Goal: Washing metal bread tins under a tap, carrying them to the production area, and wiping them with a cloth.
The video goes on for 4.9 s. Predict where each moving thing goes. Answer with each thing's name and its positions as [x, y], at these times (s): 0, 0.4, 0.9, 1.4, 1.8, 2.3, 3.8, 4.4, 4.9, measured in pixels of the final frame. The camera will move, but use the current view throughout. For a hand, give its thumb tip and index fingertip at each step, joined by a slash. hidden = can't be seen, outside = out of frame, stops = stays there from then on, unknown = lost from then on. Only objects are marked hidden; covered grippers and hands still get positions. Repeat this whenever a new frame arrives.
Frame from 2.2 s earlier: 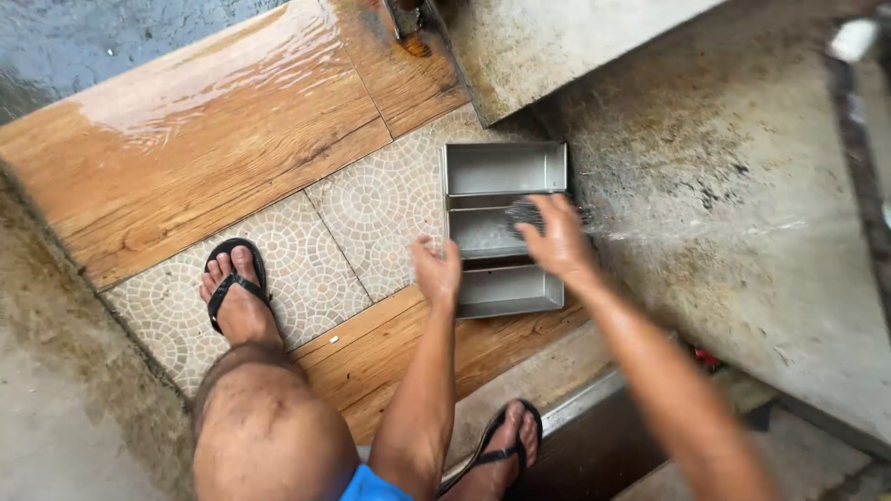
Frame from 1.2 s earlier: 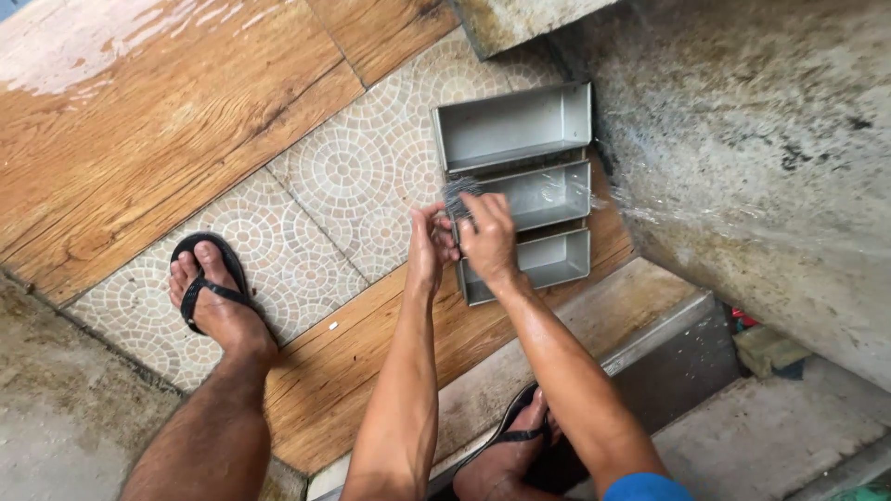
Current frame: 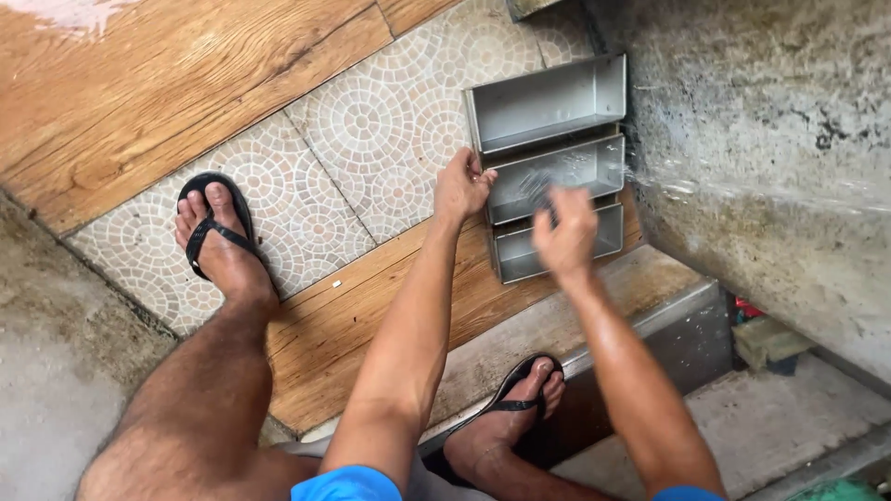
three-compartment metal bread tin: [551, 175] [532, 186] [535, 187] [538, 175] [546, 171] [547, 175] [535, 174] [546, 173] [541, 180]
steel wool scrubber: [543, 198] [562, 185] [550, 178] [527, 176] [540, 165] hidden hidden [619, 170] [603, 161]
left hand: [494, 173]/[479, 172] [477, 190]/[468, 189] [482, 195]/[469, 195] [483, 196]/[468, 191] [489, 190]/[474, 192] [485, 189]/[473, 189] [486, 189]/[473, 179] stops
right hand: [543, 213]/[545, 201] [558, 210]/[566, 202] [542, 181]/[542, 180] [520, 177]/[517, 176] [538, 159]/[543, 155] [539, 183]/[535, 182] [597, 148]/[596, 147] [612, 179]/[622, 169] [591, 178]/[593, 172]

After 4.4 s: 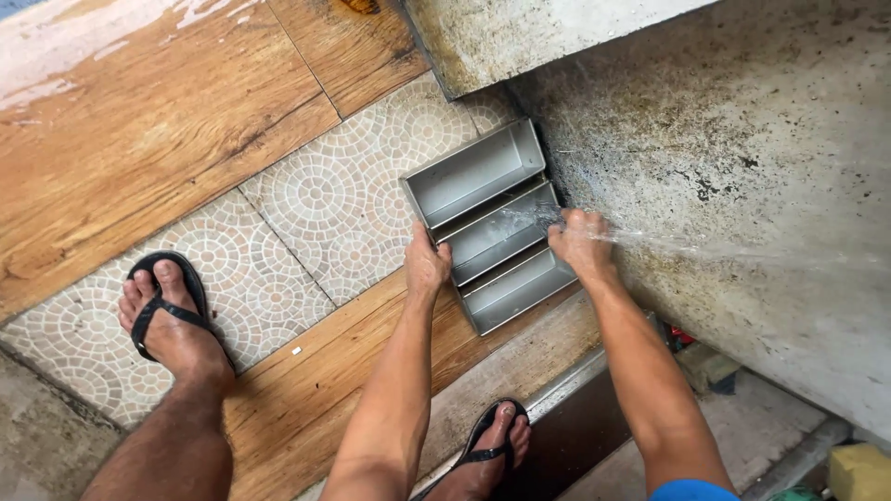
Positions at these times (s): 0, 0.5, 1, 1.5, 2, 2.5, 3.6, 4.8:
three-compartment metal bread tin: [496, 230] [492, 236] [495, 247] [495, 243] [485, 244] [486, 248] [491, 251] [480, 261]
steel wool scrubber: [561, 221] [546, 214] [502, 238] [552, 208] [453, 259] [424, 205] [426, 210] [508, 169]
left hand: [441, 246]/[431, 237] [440, 247]/[429, 239] [448, 262]/[438, 257] [447, 260]/[437, 256] [440, 266]/[427, 259] [431, 265]/[423, 256] [435, 266]/[428, 258] [428, 271]/[421, 262]
right hand: [556, 230]/[564, 220] [537, 230]/[539, 225] [495, 239]/[503, 244] [543, 211]/[563, 203] [460, 252]/[468, 241] [419, 211]/[420, 204] [426, 225]/[419, 227] [496, 185]/[498, 185]

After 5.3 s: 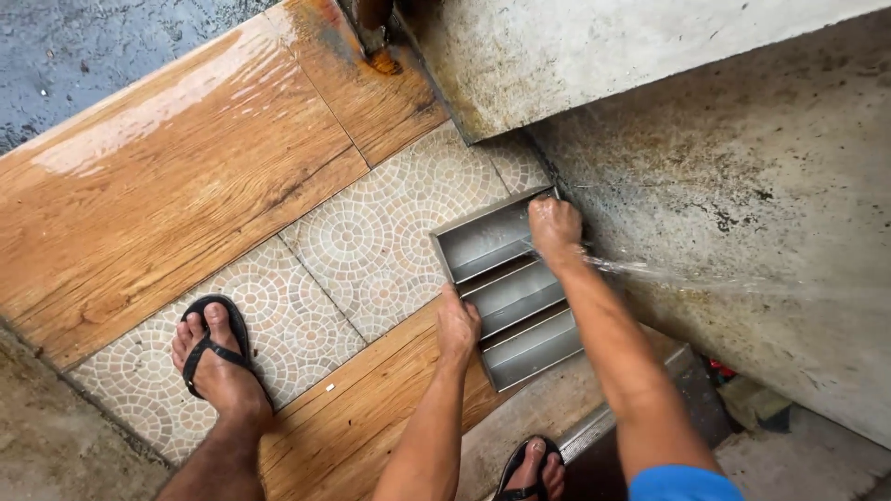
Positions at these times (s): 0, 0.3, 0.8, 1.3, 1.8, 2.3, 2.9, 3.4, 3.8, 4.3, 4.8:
three-compartment metal bread tin: [518, 295] [519, 295] [519, 296] [518, 299] [496, 296] [502, 272] [494, 261] [450, 239] stops
steel wool scrubber: [548, 199] [515, 219] [461, 251] [475, 254] [591, 296] [601, 303] [621, 317] [511, 270] [510, 248] [501, 258] [525, 251]
left hand: [467, 305]/[459, 293] [466, 305]/[460, 295] [470, 307]/[459, 294] [464, 310]/[455, 296] [445, 312]/[427, 287] [468, 274]/[460, 248] [441, 260]/[422, 232] [424, 284]/[374, 275] [411, 290]/[372, 278] [407, 284]/[383, 277] [413, 287]/[382, 277]
right hand: [545, 211]/[544, 218] [541, 219]/[539, 230] [457, 278]/[456, 268] [477, 256]/[483, 262] [565, 289]/[586, 279] [532, 352]/[581, 322] [561, 352]/[627, 294] [508, 276]/[515, 261] [500, 257]/[506, 246] [489, 268]/[493, 257] [519, 282]/[518, 279]

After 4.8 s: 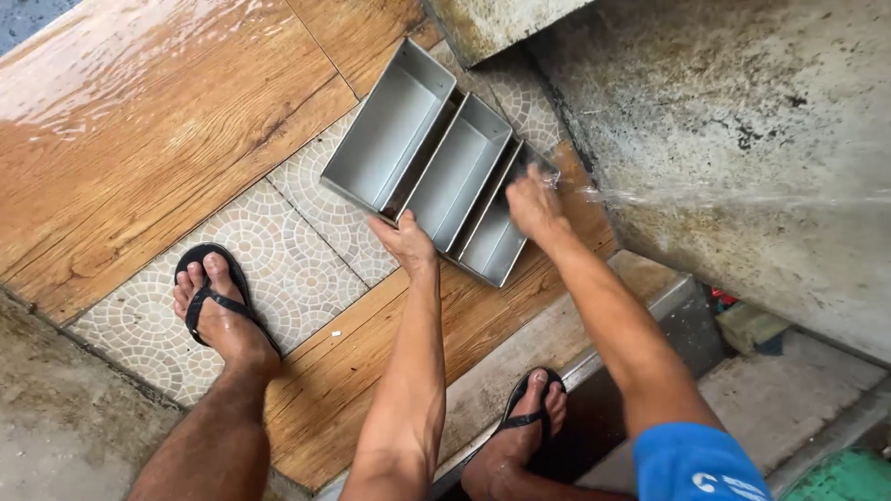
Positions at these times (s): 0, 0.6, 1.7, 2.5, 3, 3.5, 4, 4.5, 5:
three-compartment metal bread tin: [445, 170] [458, 164] [468, 162] [462, 161] [462, 165] [464, 159] [450, 171] [458, 159] [467, 169]
steel wool scrubber: [526, 177] [513, 241] [504, 254] [473, 233] [518, 177] [543, 139] [538, 172] [554, 149] [519, 215]
left hand: [411, 219]/[377, 210] [424, 202]/[397, 200] [430, 203]/[403, 201] [426, 202]/[401, 202] [427, 204]/[402, 205] [424, 199]/[402, 199] [408, 215]/[381, 210] [424, 208]/[394, 206] [424, 213]/[407, 213]
right hand: [520, 210]/[519, 207] [520, 248]/[502, 231] [516, 263]/[503, 255] [477, 248]/[471, 243] [521, 189]/[513, 176] [539, 143]/[540, 137] [517, 176]/[511, 176] [520, 158]/[523, 157] [505, 225]/[510, 226]

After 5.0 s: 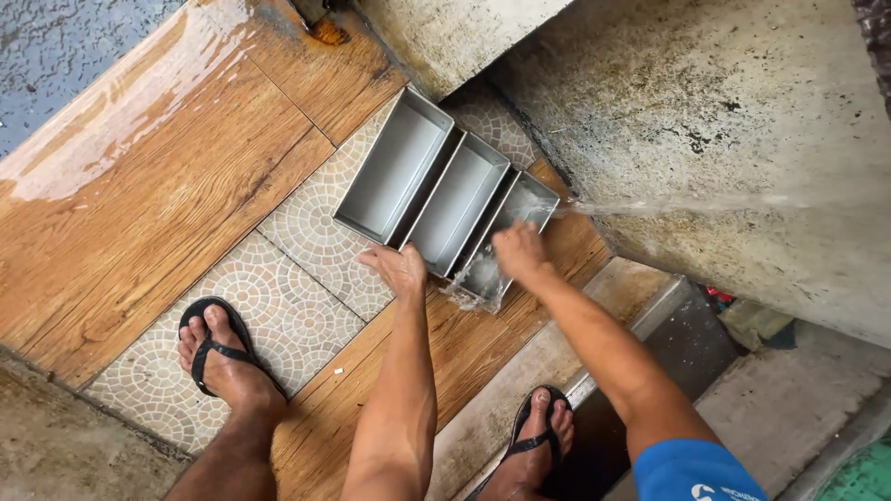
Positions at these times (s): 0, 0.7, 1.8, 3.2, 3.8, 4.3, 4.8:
three-compartment metal bread tin: [450, 202] [455, 197] [445, 182] [462, 233] [462, 233] [462, 233] [450, 209]
steel wool scrubber: [501, 242] [511, 218] [496, 232] [869, 319] outside stops
left hand: [412, 250]/[396, 250] [416, 246]/[400, 247] [420, 238]/[391, 240] [699, 198]/[682, 229] outside [500, 274]/[494, 257] [465, 291]/[468, 282]
right hand: [495, 251]/[500, 251] [498, 238]/[503, 228] [483, 225]/[487, 228] [755, 213]/[713, 190] [567, 245]/[573, 220] [646, 143]/[660, 108] [637, 209]/[626, 228]

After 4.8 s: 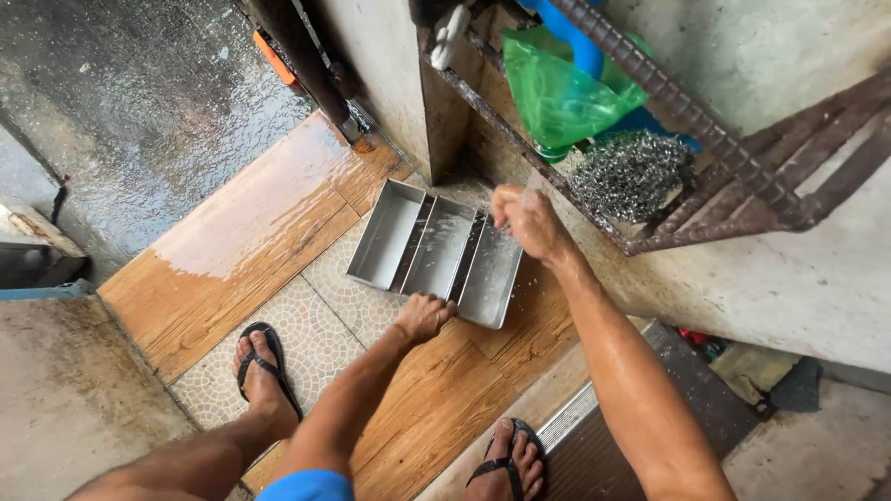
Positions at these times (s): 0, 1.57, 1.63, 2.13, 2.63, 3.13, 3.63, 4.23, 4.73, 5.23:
three-compartment metal bread tin: [436, 252] [496, 243] [486, 247] [380, 233] [200, 225] outside outside outside outside outside
left hand: [443, 316]/[449, 311] [568, 244]/[548, 243] [570, 249]/[535, 244] [405, 222]/[388, 225] unknown
right hand: [505, 212]/[498, 224] [545, 345]/[513, 325] [547, 360]/[499, 338] outside outside outside outside [105, 64]/[185, 108] outside outside

